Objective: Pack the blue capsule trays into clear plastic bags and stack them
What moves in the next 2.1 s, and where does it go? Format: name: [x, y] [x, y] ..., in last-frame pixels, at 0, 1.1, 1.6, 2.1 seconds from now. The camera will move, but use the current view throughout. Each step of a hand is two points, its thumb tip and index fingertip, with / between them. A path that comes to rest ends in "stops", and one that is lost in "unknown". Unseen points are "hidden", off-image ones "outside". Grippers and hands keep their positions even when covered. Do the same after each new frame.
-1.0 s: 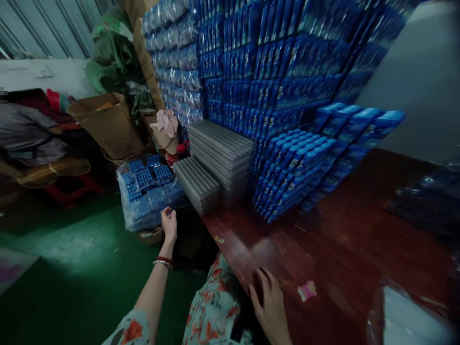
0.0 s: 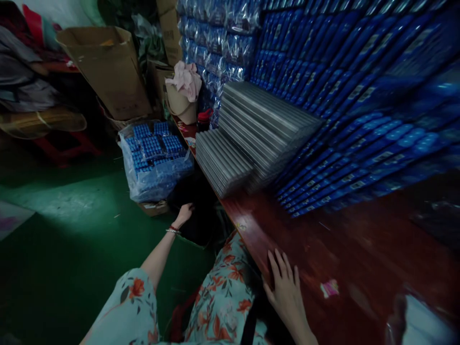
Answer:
right hand: [267, 273]/[270, 251] [243, 283]/[261, 241] unknown

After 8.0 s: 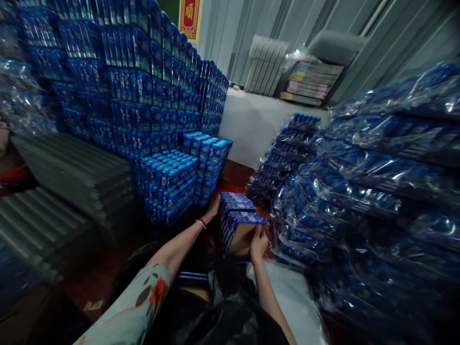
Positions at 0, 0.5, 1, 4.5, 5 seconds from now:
stack of purple cardboard trays: [239, 223] [230, 218] [217, 216] [205, 223] [205, 223]
stack of purple cardboard trays: [193, 285] [193, 285] [193, 285] [249, 245] [234, 201]
left hand: [218, 195]/[221, 194] [211, 204]/[220, 214] [192, 216]/[203, 221] [215, 208]/[233, 222] unknown
right hand: [260, 223]/[257, 225] [247, 200]/[252, 194] unknown

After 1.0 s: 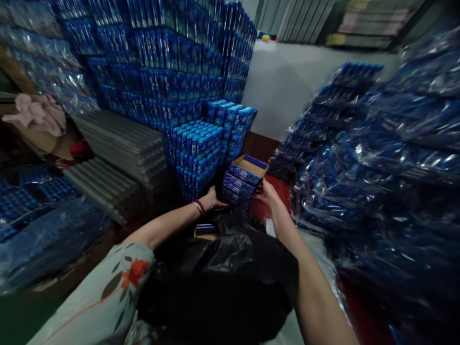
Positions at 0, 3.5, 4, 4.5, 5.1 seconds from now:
black plastic bag: [219, 276] [219, 276] [219, 276] [219, 276] [247, 249]
stack of purple cardboard trays: [243, 182] [232, 188] stops
stack of purple cardboard trays: [206, 232] [284, 190] [264, 160] [255, 147] hidden
left hand: [218, 183]/[228, 188] [246, 168]/[263, 182] unknown

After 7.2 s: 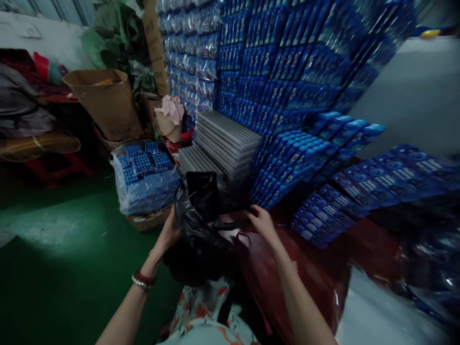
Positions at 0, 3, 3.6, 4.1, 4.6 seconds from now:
black plastic bag: [201, 228] [182, 202] [196, 200] [194, 198] [183, 204]
right hand: [245, 210]/[243, 210] [211, 227]/[210, 223] [194, 216]/[188, 218] [197, 207]/[205, 181] [190, 200]/[192, 187]

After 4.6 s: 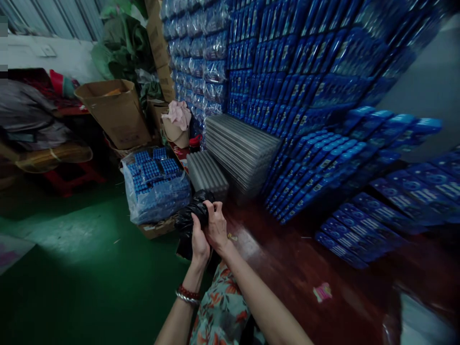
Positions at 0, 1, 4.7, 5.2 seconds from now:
black plastic bag: [194, 217] [178, 237] hidden hidden
left hand: [194, 214]/[203, 205] [173, 243]/[160, 228] [295, 292]/[300, 288] [372, 260]/[376, 256]
right hand: [203, 216]/[204, 202] [187, 227]/[183, 216] outside outside

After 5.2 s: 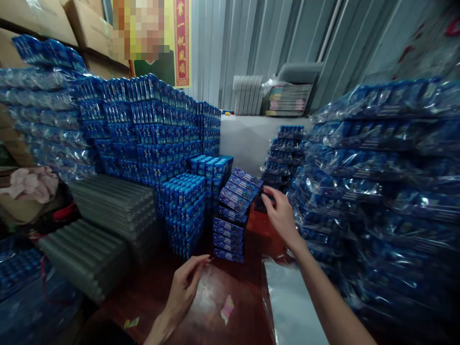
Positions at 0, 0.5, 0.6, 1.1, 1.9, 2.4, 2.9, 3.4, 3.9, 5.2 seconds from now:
single purple cardboard tray: [247, 178] [243, 174] [244, 173] [244, 157] [202, 313] [202, 313] [202, 313] [218, 308] outside [230, 334]
block of blue capsules: [182, 190] [182, 190] [182, 190] [182, 190] [183, 190] [182, 194] [218, 283] [221, 301] outside [232, 325]
left hand: [203, 265]/[211, 258] [180, 296]/[189, 289] [182, 293]/[191, 287] [192, 295]/[199, 288] [189, 203]/[157, 186] [191, 210]/[160, 189] [225, 329]/[194, 289] [212, 279]/[211, 260] [223, 316]/[223, 301] outside/[322, 328]
right hand: [264, 195]/[262, 189] [251, 175]/[250, 177] [252, 174]/[252, 177] [252, 169]/[252, 172] [203, 188]/[202, 187] [197, 174]/[197, 177] [233, 253]/[236, 254] [227, 266]/[225, 260] [227, 311]/[224, 307] [309, 323]/[318, 341]

